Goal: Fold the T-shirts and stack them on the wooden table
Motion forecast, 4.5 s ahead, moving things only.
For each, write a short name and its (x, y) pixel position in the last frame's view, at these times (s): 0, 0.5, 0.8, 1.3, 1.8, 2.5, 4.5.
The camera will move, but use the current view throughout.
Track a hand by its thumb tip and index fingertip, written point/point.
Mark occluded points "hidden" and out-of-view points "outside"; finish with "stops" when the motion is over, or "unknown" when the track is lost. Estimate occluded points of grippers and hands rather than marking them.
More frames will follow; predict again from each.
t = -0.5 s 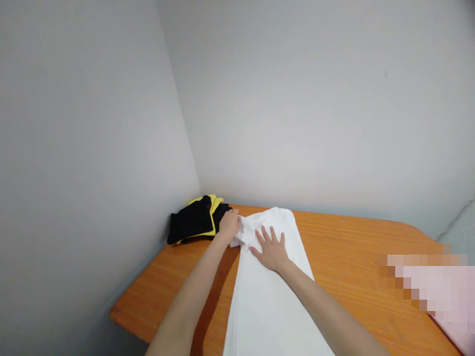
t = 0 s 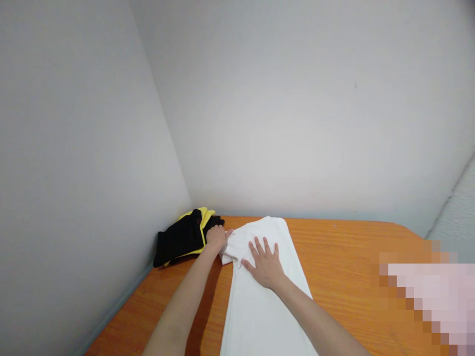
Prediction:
white T-shirt: (266, 297) (275, 308) (284, 321) outside outside outside hidden
black T-shirt with WE11DONE heart print: (179, 238) (179, 238) (179, 238) (179, 238) (179, 238) (179, 238) outside
left hand: (231, 232)/(223, 232) (255, 221)/(252, 221) (272, 256)/(270, 247) outside outside (323, 310)/(313, 288) outside
right hand: (244, 260)/(250, 243) (235, 280)/(247, 260) outside/(223, 347) outside outside outside outside

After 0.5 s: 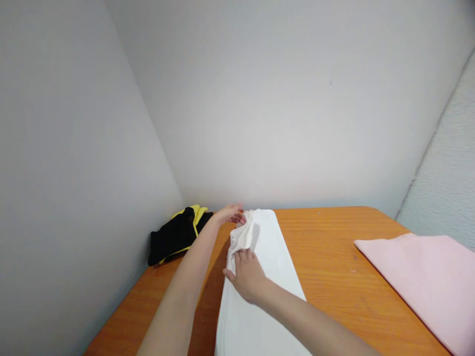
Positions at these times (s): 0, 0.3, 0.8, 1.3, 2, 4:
white T-shirt: (261, 287) (267, 296) (274, 325) outside (357, 344) outside
black T-shirt with WE11DONE heart print: (172, 235) (172, 235) (172, 235) (172, 235) (172, 235) (283, 339)
left hand: (243, 212)/(240, 213) (259, 243)/(258, 236) outside outside (300, 282)/(293, 266) outside
right hand: (226, 268)/(236, 249) outside/(214, 324) outside outside (414, 337)/(428, 354) outside/(362, 331)

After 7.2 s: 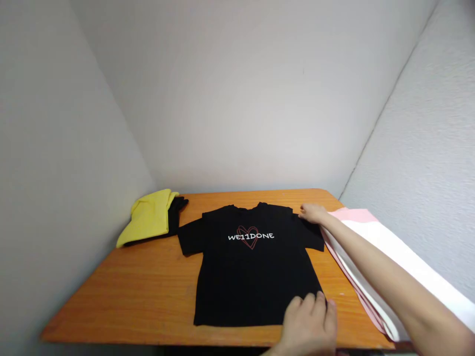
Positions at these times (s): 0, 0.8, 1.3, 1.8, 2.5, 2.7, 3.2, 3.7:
black T-shirt with WE11DONE heart print: (252, 265) (260, 281) (242, 292) (250, 282) (251, 277) (250, 280) (251, 282) (251, 288)
left hand: outside/(329, 307) (286, 332)/(286, 319) (207, 340)/(206, 338) (207, 236)/(201, 236) (242, 238)/(240, 233) (247, 261)/(249, 244) (236, 259)/(239, 238) (218, 334)/(232, 314)
right hand: (301, 215)/(301, 212) (282, 191)/(281, 188) (206, 217)/(207, 217) (218, 269)/(224, 241) (210, 341)/(215, 287) (252, 237)/(251, 238) (260, 221)/(260, 212) (298, 326)/(279, 327)

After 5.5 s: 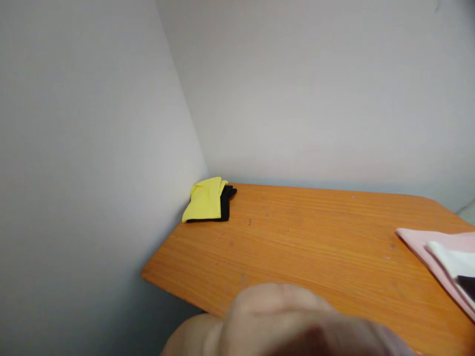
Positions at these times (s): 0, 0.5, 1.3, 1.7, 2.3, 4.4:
yellow T-shirt: (206, 200) (242, 233) (321, 306) (338, 311) (338, 329) (317, 277)
black T-shirt with Chanel logo: (226, 203) (226, 203) (221, 207) (210, 205) stops

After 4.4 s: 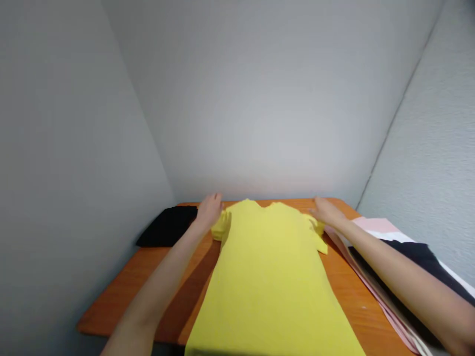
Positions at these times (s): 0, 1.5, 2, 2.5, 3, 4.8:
yellow T-shirt: (271, 277) (265, 281) (217, 281) (203, 267) (216, 244) (243, 306)
right hand: (310, 207)/(312, 202) (309, 204)/(309, 205) (229, 189)/(232, 189) (221, 217)/(224, 211) (217, 240)/(225, 224) unknown

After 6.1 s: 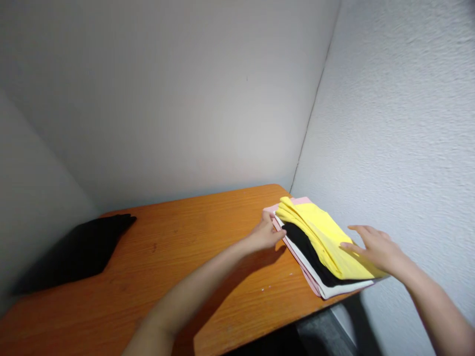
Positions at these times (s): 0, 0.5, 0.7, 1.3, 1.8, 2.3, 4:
yellow T-shirt: (327, 237) (309, 238) stops
black T-shirt with Chanel logo: (78, 252) (75, 248) (101, 257) (207, 292) (210, 290) (222, 300) (208, 281)
left hand: (288, 230)/(279, 217) (109, 255)/(96, 253) (123, 263)/(120, 270) (162, 263)/(161, 276) (187, 240)/(187, 246) (197, 238)/(191, 251) outside/(1, 198)

